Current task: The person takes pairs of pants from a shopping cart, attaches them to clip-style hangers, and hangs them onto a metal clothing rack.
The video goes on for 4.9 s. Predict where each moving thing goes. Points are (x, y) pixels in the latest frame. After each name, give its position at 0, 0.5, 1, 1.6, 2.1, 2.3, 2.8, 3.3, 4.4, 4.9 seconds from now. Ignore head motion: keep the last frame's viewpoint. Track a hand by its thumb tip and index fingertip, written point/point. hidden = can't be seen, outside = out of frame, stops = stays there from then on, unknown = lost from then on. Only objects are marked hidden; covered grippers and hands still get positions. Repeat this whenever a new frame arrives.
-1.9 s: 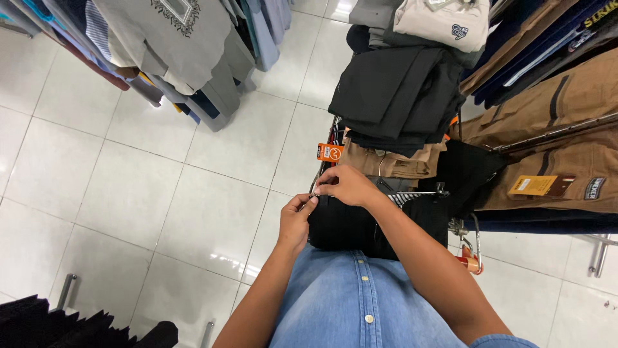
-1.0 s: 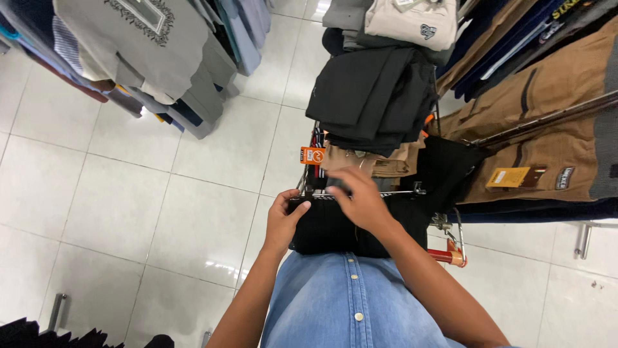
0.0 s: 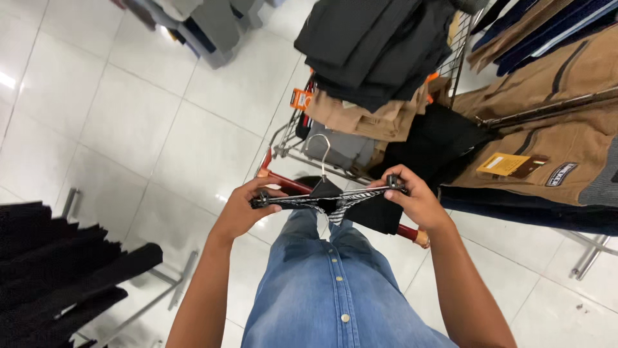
black pants with striped waistband lining: (333, 208) (320, 247) (320, 322) (407, 346) outside outside outside outside outside outside
metal hanger with black clips: (326, 193) (324, 250) (311, 315) (400, 347) outside outside outside outside outside outside
left hand: (281, 212)/(280, 183) (288, 274)/(293, 249) (306, 324)/(304, 318) outside outside outside outside outside outside outside
right hand: (380, 194)/(379, 178) (360, 255)/(357, 236) (355, 318)/(353, 297) outside/(397, 332) outside outside outside outside outside outside

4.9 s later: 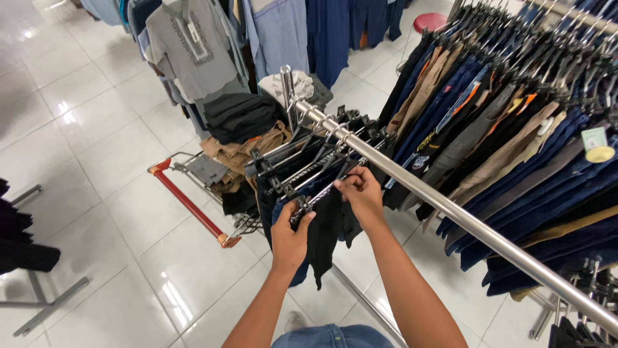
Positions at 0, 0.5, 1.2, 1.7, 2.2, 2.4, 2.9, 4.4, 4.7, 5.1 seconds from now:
black pants with striped waistband lining: (326, 224) (329, 230) (326, 228) (330, 228) (336, 227) (332, 228) (330, 224) (335, 213) (332, 209) (333, 206)
metal hanger with black clips: (338, 181) (343, 181) (354, 177) stops
left hand: (311, 210)/(305, 198) (318, 212)/(315, 199) (307, 228)/(290, 216) (309, 233)/(303, 225) (311, 233)/(307, 228) (309, 232)/(305, 228) (309, 234)/(305, 227) (344, 231)/(343, 230) (347, 227)/(344, 230) (354, 221)/(344, 223)
right hand: (336, 182)/(346, 173) (351, 171)/(348, 177) (358, 193)/(361, 188) (363, 198)/(363, 199) (370, 221)/(368, 208) (356, 218)/(361, 208) (353, 206)/(355, 207) (355, 223)/(362, 222) (355, 221)/(352, 225) (356, 214)/(352, 219)

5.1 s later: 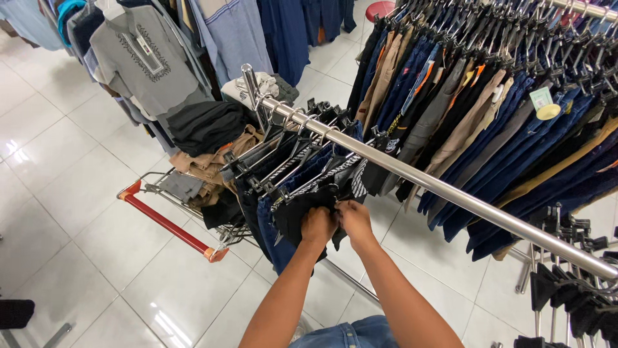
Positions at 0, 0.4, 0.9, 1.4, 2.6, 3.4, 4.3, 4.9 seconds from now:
black pants with striped waistband lining: (314, 201) (322, 197) (324, 195) (320, 217) (304, 206) (290, 201) (296, 201) (292, 193)
left hand: (336, 212)/(328, 216) (336, 209)/(331, 214) (332, 210)/(331, 217) (306, 242)/(290, 239) (272, 251)/(275, 252) (288, 268)/(287, 268) (282, 285)/(273, 290) (334, 231)/(333, 236)
right hand: (337, 204)/(334, 210) (339, 197)/(337, 203) (339, 190)/(334, 194) (327, 235)/(333, 227) (325, 221)/(327, 229) (312, 253)/(308, 251) (339, 247)/(340, 243) (352, 222)/(356, 217)

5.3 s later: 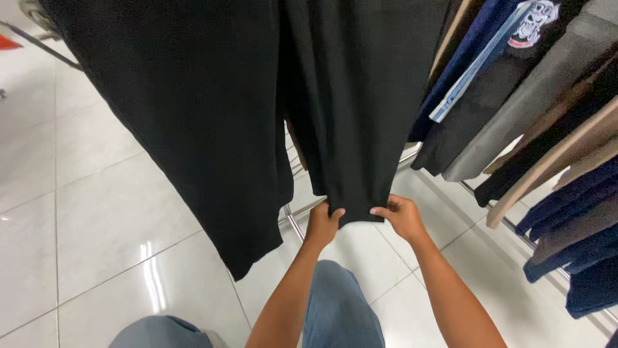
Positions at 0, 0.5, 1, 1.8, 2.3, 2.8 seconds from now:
black pants with striped waistband lining: (280, 97) (289, 91) (278, 71) outside outside outside
left hand: (342, 208)/(334, 217) (343, 191)/(341, 200) (338, 173)/(329, 187) (298, 81)/(301, 95) (278, 34)/(283, 21) outside
right hand: (371, 211)/(378, 207) (384, 191)/(383, 186) (391, 162)/(389, 166) (408, 70)/(405, 77) (416, 37)/(417, 48) outside

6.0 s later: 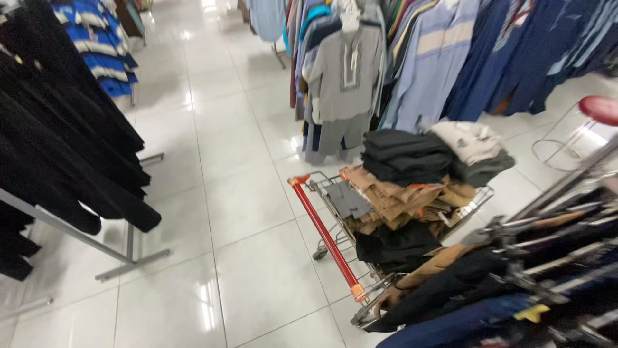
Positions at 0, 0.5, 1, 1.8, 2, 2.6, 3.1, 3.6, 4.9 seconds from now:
black pants with orange tag: (404, 147) (404, 147) (404, 147) (404, 147) (404, 148) (400, 152) (390, 130) (361, 187) (283, 213)
right hand: outside/(331, 337) outside/(353, 334) (323, 319)/(320, 318) (410, 126)/(409, 122) (418, 124)/(423, 124) (401, 130)/(425, 135) (382, 126)/(395, 108) (324, 192)/(361, 192) (263, 243)/(287, 222)

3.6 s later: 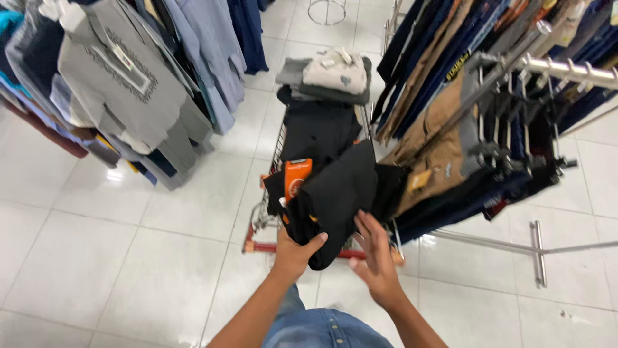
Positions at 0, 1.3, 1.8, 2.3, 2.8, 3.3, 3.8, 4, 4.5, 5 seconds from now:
black pants with orange tag: (330, 201) (307, 301) (301, 322) (293, 308) (291, 306) (290, 306) (275, 331) (274, 324) (283, 325) (296, 329)
left hand: (325, 233)/(318, 224) (261, 328)/(257, 302) outside/(273, 334) (253, 335)/(255, 325) (245, 318)/(238, 305) (234, 331)/(234, 313) outside/(279, 330) (274, 340)/(273, 324) (284, 341)/(282, 326) (285, 338)/(282, 327)
right hand: (352, 257)/(366, 217) outside/(335, 308) outside/(298, 343) (317, 341)/(319, 311) (349, 328)/(349, 314) (373, 328)/(369, 320) outside/(298, 323) outside/(288, 320) outside/(304, 322) (323, 333)/(308, 339)

